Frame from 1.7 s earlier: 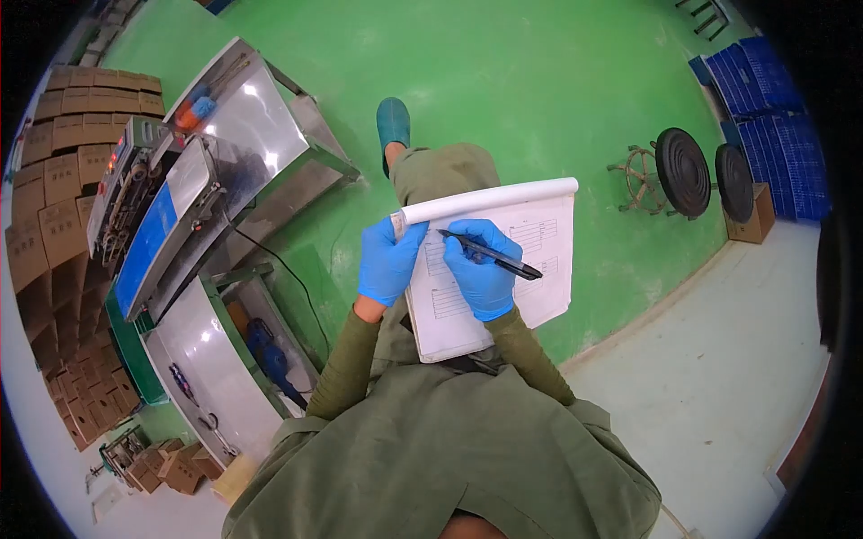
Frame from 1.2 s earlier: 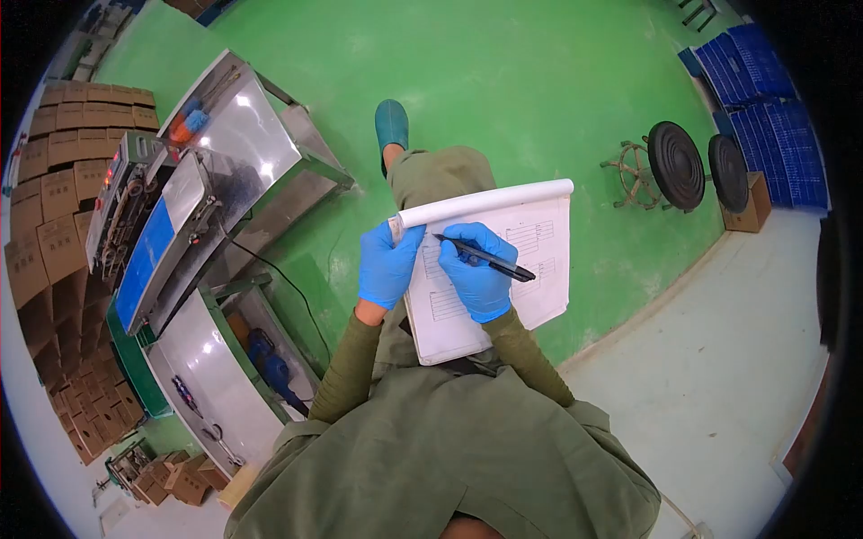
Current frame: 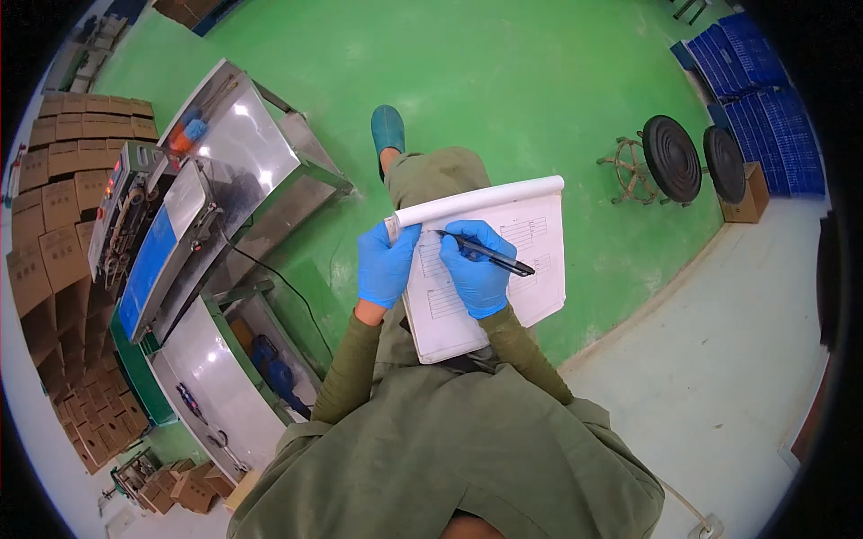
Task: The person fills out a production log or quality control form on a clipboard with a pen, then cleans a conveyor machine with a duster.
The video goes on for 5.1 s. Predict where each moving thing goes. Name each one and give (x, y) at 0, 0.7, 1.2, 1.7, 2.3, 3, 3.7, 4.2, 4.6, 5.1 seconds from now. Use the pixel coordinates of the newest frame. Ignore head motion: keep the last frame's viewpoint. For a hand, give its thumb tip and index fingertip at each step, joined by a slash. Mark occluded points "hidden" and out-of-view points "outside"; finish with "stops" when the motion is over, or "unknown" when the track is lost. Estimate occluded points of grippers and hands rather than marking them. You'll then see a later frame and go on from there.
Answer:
black pen: (488, 253) (494, 252) (492, 252) (496, 253) (496, 252) (500, 251) (503, 253) (504, 252) (506, 252) (488, 257)
right hand: (444, 241)/(450, 230) (451, 239)/(457, 230) (449, 240)/(456, 231) (453, 238)/(460, 229) (455, 237)/(461, 230) (458, 236)/(464, 230) (461, 235)/(469, 230) (462, 237)/(469, 231) (463, 235)/(471, 231) (447, 248)/(452, 237)

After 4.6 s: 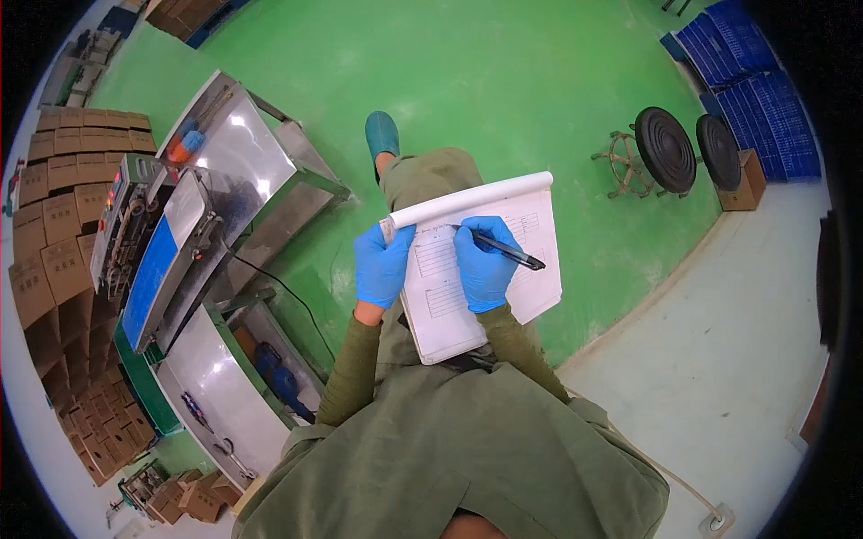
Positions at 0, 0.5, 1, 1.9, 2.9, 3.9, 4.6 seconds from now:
black pen: (500, 247) (482, 252) (482, 253) (480, 251) (481, 251) (513, 246) (488, 248)
right hand: (457, 232)/(464, 227) (441, 245)/(446, 234) (441, 245)/(444, 236) (440, 244)/(445, 235) (439, 244)/(444, 233) (474, 232)/(479, 224) (449, 240)/(455, 230)

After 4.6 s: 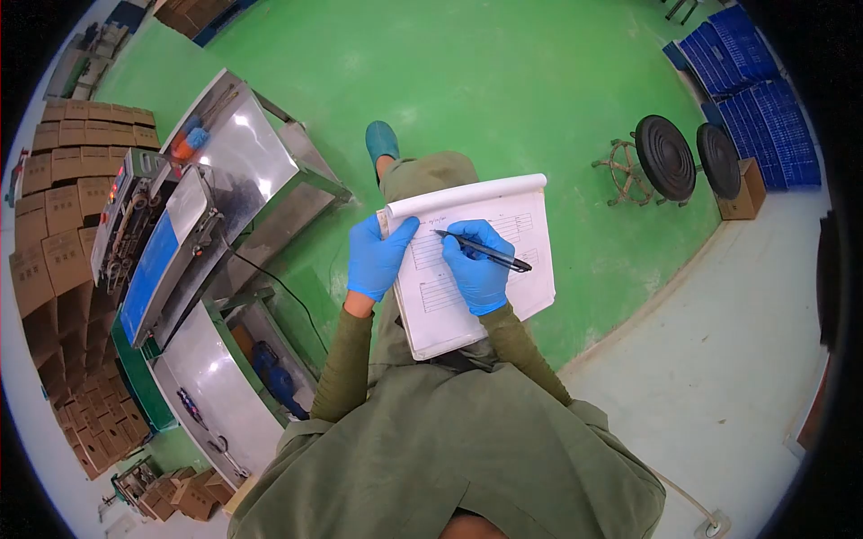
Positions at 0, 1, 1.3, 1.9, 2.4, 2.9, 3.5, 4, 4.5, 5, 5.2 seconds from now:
clipboard with paper forms: (471, 263) (472, 260) (472, 260) (472, 261) (472, 260) (472, 258) (489, 260) (478, 263) stops
black pen: (484, 249) (479, 259) (476, 257) (477, 257) (477, 257) (464, 262) (475, 257) (483, 258) stops
left hand: (414, 223)/(410, 215) (415, 223)/(413, 214) (419, 222)/(416, 214) (418, 223)/(415, 215) (417, 222)/(414, 215) (400, 225)/(394, 222) (418, 223)/(406, 208) (418, 223)/(413, 215) stops
right hand: (446, 240)/(452, 231) (441, 250)/(445, 240) (437, 250)/(440, 238) (435, 251)/(439, 241) (436, 252)/(440, 242) (443, 237)/(442, 229) (442, 253)/(448, 247) stops

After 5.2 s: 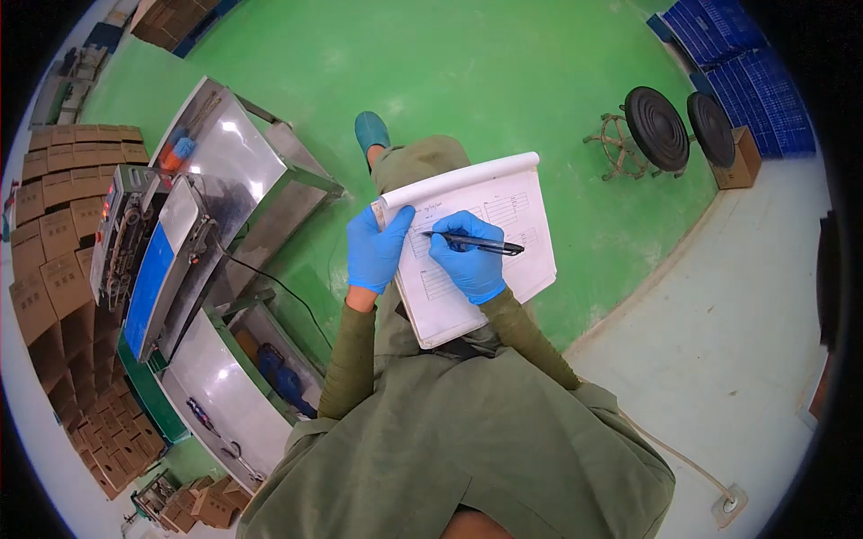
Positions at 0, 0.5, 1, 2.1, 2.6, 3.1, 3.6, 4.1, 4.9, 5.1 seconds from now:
clipboard with paper forms: (468, 247) (468, 246) (468, 245) (440, 240) (431, 245) stops
black pen: (476, 241) (480, 237) (480, 238) (485, 221) stops
left hand: (410, 211)/(407, 202) (409, 209)/(406, 201) (407, 211)/(404, 202) (386, 240)/(368, 254) (379, 247)/(373, 239) stops
right hand: (433, 239)/(435, 233) (438, 231)/(443, 225) (437, 235)/(443, 230) (437, 221)/(443, 223) (437, 220)/(441, 215) stops

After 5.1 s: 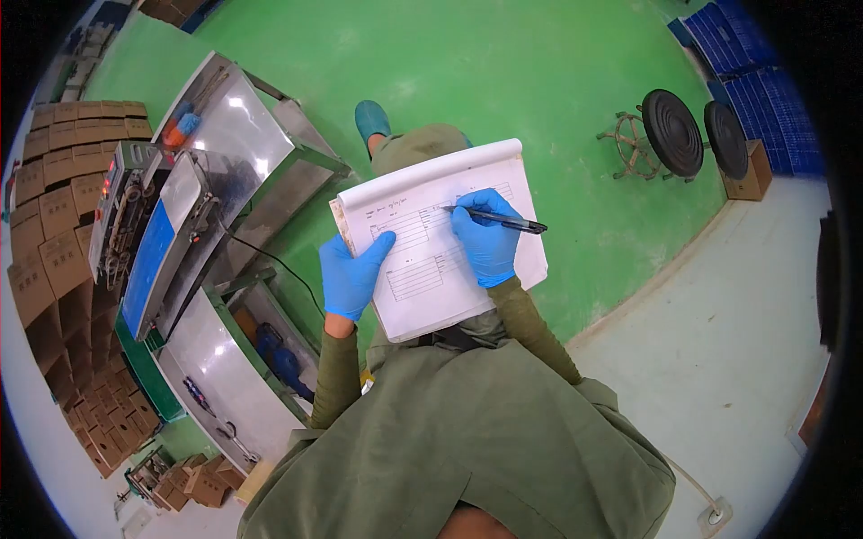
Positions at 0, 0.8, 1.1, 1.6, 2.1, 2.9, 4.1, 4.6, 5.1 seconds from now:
black pen: (498, 218) (492, 223) (494, 223) (496, 221) (499, 221) (498, 221) (491, 240) (496, 238) (498, 238)
right hand: (456, 211)/(461, 208) (450, 216)/(455, 211) (452, 216)/(457, 211) (453, 215)/(459, 210) (456, 213)/(462, 209) (458, 213)/(463, 210) (449, 231)/(455, 226) (454, 230)/(458, 225) (458, 228)/(462, 225)

